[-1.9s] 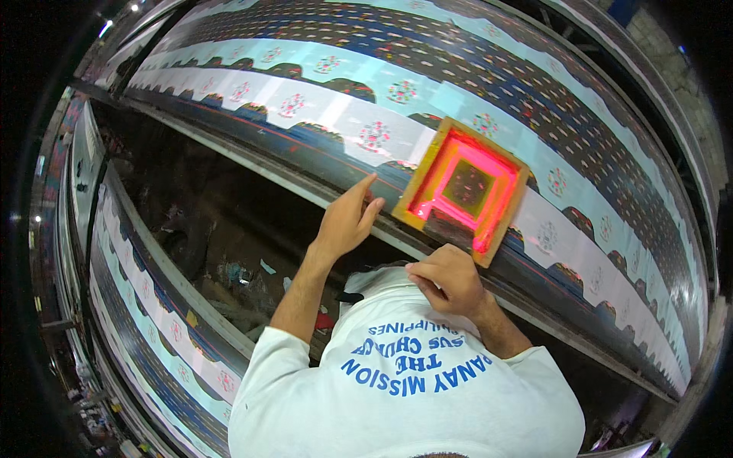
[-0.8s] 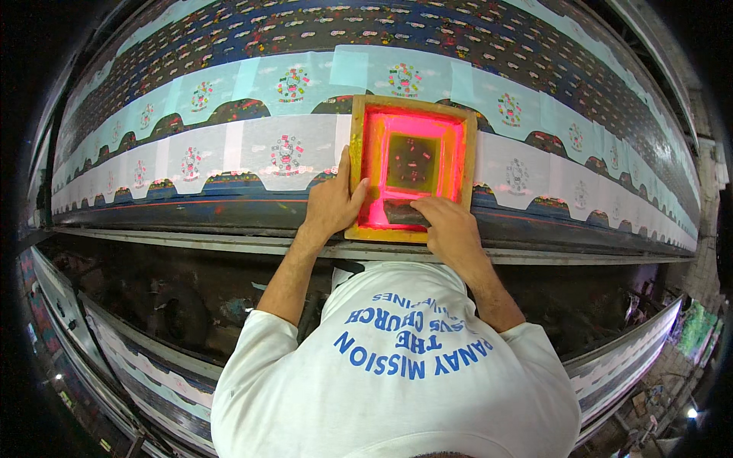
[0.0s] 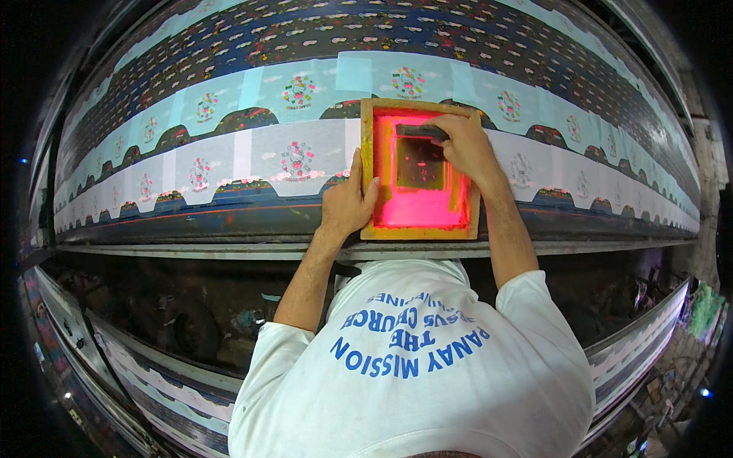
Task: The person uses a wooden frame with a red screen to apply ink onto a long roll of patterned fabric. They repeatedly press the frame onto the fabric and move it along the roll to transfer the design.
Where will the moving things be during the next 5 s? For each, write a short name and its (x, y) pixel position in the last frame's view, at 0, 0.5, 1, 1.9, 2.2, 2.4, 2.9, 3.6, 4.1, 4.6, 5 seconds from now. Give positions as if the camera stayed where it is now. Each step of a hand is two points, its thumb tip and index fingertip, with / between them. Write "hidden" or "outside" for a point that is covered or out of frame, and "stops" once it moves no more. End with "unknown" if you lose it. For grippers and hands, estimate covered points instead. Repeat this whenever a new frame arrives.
wooden screen frame with pink ink: (420, 169) (421, 173) (461, 173) (543, 184) (536, 183) (532, 184) stops
small dark squeegee: (421, 133) (422, 205) (442, 204) (521, 213) (525, 202) (527, 184) (508, 143) (524, 177) (524, 174) (526, 194) (523, 160)
left hand: (377, 182)/(353, 149) (379, 181)/(353, 149) (390, 179)/(366, 130) (470, 189)/(456, 144) (473, 187)/(460, 142) (472, 188)/(457, 145) (476, 187)/(458, 145) (477, 177)/(458, 151) (480, 176)/(459, 151) (486, 180)/(465, 147) (489, 180)/(468, 148)
right hand: (441, 141)/(427, 124) (444, 215)/(427, 192) (458, 216)/(444, 192) (523, 224)/(517, 203) (530, 213)/(521, 194) (534, 195)/(525, 176) (515, 153)/(505, 135) (533, 188)/(525, 171) (535, 184)/(525, 169) (531, 208)/(523, 190) (531, 173)/(521, 154)

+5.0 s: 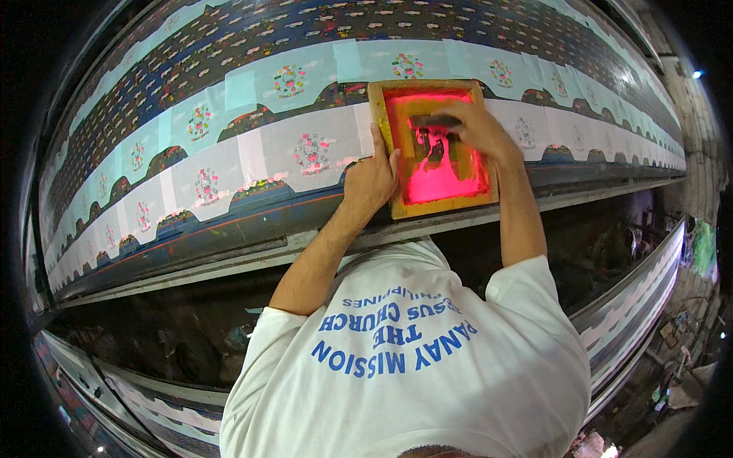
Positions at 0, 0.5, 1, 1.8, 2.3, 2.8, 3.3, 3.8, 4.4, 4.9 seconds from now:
wooden screen frame with pink ink: (433, 148) (431, 145) (512, 141) (517, 140) (510, 141) (513, 142) (522, 141) (567, 142) stops
small dark squeegee: (434, 121) (437, 179) (521, 172) (528, 171) (515, 121) (526, 157) (527, 166) (573, 167) (579, 167) (571, 125)
left hand: (398, 153)/(368, 125) (389, 165)/(359, 121) (478, 154)/(455, 111) (484, 155)/(463, 115) (486, 156)/(462, 116) (489, 152)/(463, 117) (491, 152)/(466, 112) (543, 151)/(527, 114) (547, 153)/(535, 117) (557, 153)/(536, 117)
right hand: (452, 133)/(434, 115) (461, 191)/(442, 170) (531, 182)/(523, 162) (541, 183)/(531, 164) (527, 129)/(518, 114) (538, 167)/(526, 149) (540, 178)/(530, 159) (579, 177)/(575, 160) (584, 177)/(581, 161) (577, 132)/(572, 119)

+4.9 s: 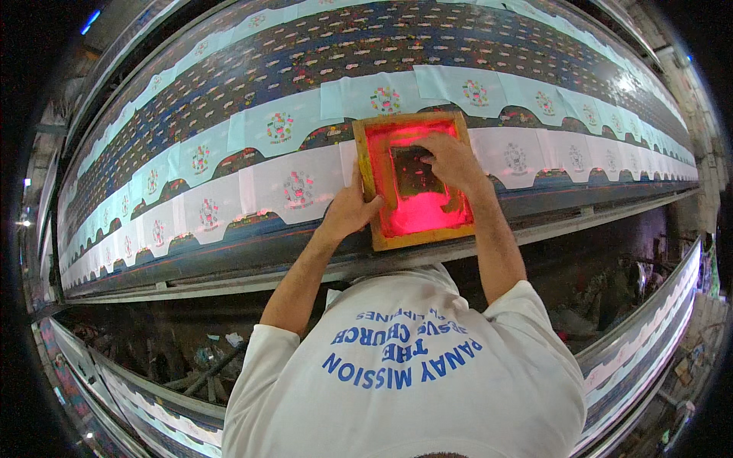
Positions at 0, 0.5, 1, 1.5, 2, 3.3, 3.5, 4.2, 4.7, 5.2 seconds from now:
wooden screen frame with pink ink: (416, 179) (416, 182) (417, 178) (507, 168) (509, 168) (510, 168) (525, 164) (570, 165) stops
small dark squeegee: (415, 152) (422, 194) (423, 210) (513, 199) (516, 197) (520, 194) (533, 193) (578, 192) (578, 191) (564, 138)
left hand: (381, 199)/(352, 159) (380, 201)/(350, 164) (377, 197)/(351, 154) (472, 185)/(450, 142) (471, 184)/(454, 145) (479, 177)/(453, 143) (497, 173)/(469, 133) (546, 173)/(533, 139) (549, 173)/(537, 143) (551, 173)/(529, 141)
right hand: (428, 159)/(416, 142) (441, 204)/(424, 185) (444, 222)/(425, 199) (525, 211)/(518, 190) (527, 208)/(519, 188) (536, 203)/(524, 186) (546, 203)/(537, 183) (585, 200)/(581, 182) (586, 198)/(581, 184) (574, 143)/(566, 132)

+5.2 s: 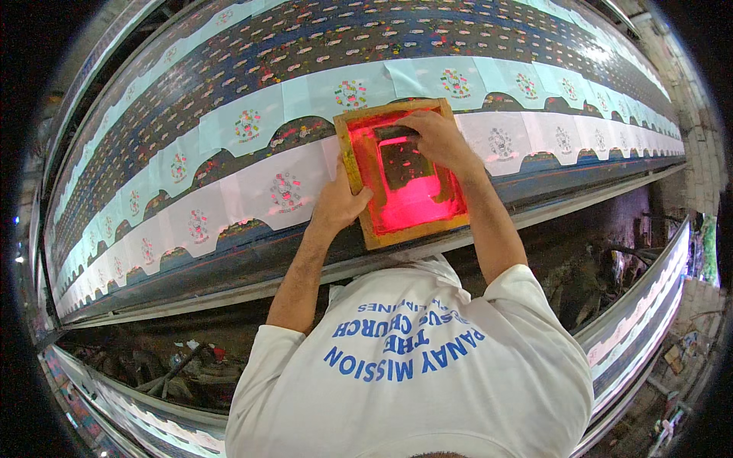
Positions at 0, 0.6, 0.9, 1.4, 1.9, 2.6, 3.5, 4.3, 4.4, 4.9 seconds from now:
wooden screen frame with pink ink: (404, 172) (410, 167) (476, 153) (505, 151) (493, 152) (500, 154) (566, 146) (561, 149) stops
small dark squeegee: (396, 132) (417, 202) (481, 185) (506, 184) (492, 137) (507, 184) (565, 171) (555, 123) (557, 136) (567, 170)
left hand: (368, 188)/(338, 152) (370, 186)/(340, 144) (435, 170)/(412, 131) (457, 169)/(436, 131) (461, 168)/(437, 132) (463, 167)/(440, 134) (531, 156)/(514, 121) (539, 157)/(523, 125) stops
right hand: (417, 135)/(398, 122) (437, 214)/(423, 190) (499, 196)/(488, 173) (517, 194)/(512, 174) (503, 143)/(494, 125) (520, 192)/(511, 173) (571, 185)/(570, 165) (564, 129)/(557, 118) (565, 141)/(558, 128) (581, 178)/(570, 162)

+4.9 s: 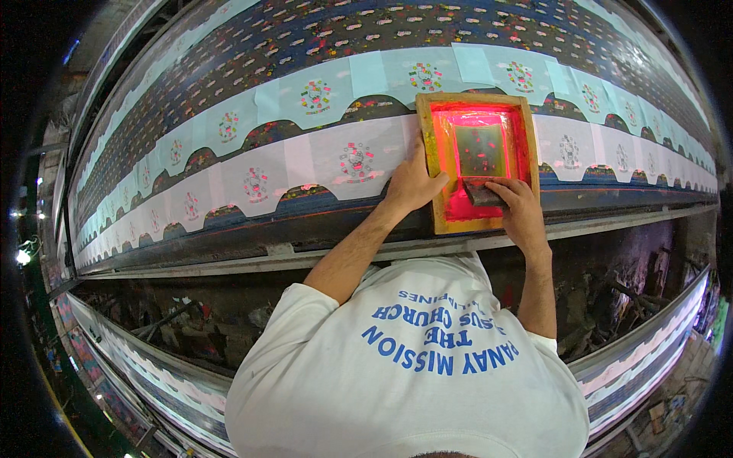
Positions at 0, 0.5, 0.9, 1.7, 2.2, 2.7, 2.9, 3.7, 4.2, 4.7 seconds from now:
small dark squeegee: (486, 194) (487, 192) (488, 191) (486, 179) (481, 177) (477, 179) (478, 173) (480, 171) (479, 170) (476, 164)
left hand: (445, 174)/(421, 132) (448, 171)/(419, 125) (448, 171)/(417, 124) (438, 168)/(415, 142) (431, 183)/(406, 166) (425, 195)/(412, 185) (422, 191)/(411, 183) (421, 192)/(413, 188) (419, 189)/(412, 187) (427, 192)/(419, 194)
right hand: (511, 207)/(491, 183) (512, 206)/(492, 182) (511, 203)/(492, 181) (497, 189)/(490, 173) (491, 181)/(482, 166) (497, 186)/(480, 170) (492, 182)/(481, 166) (496, 178)/(483, 163) (496, 175)/(484, 161) (494, 173)/(480, 157)

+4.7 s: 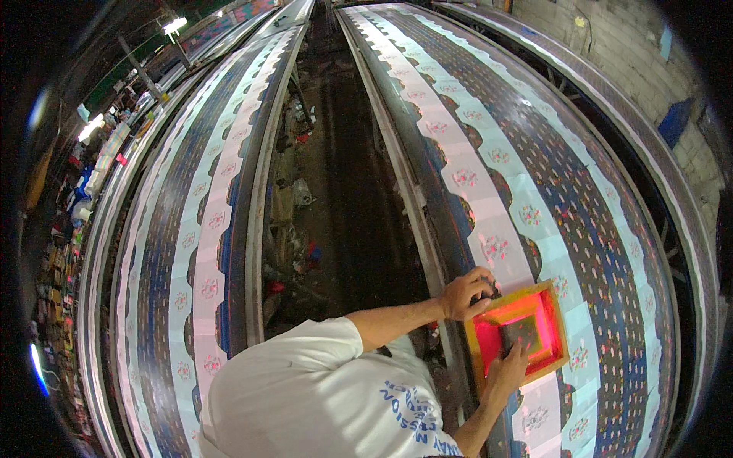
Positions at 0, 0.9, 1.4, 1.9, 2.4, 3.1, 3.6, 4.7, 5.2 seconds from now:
wooden screen frame with pink ink: (517, 337) (517, 337) (516, 341) (517, 339) (532, 414) (533, 424) (526, 420) (529, 421) (537, 435)
small dark squeegee: (507, 342) (505, 347) (492, 351) (490, 343) (506, 419) (502, 426) (516, 426) (504, 436) (510, 442)
left hand: (485, 303)/(481, 300) (484, 285)/(475, 302) (501, 312)/(505, 293) (493, 308)/(516, 285) (512, 382)/(541, 357) (508, 385)/(538, 363) (510, 393)/(541, 367) (508, 401)/(534, 371) (518, 402)/(550, 375)
right hand: (503, 359)/(514, 344) (501, 360)/(512, 347) (490, 370)/(503, 351) (478, 363)/(500, 347) (494, 434)/(516, 423) (493, 439)/(513, 428) (502, 445)/(522, 429) (496, 451)/(514, 434) (499, 457)/(519, 443)

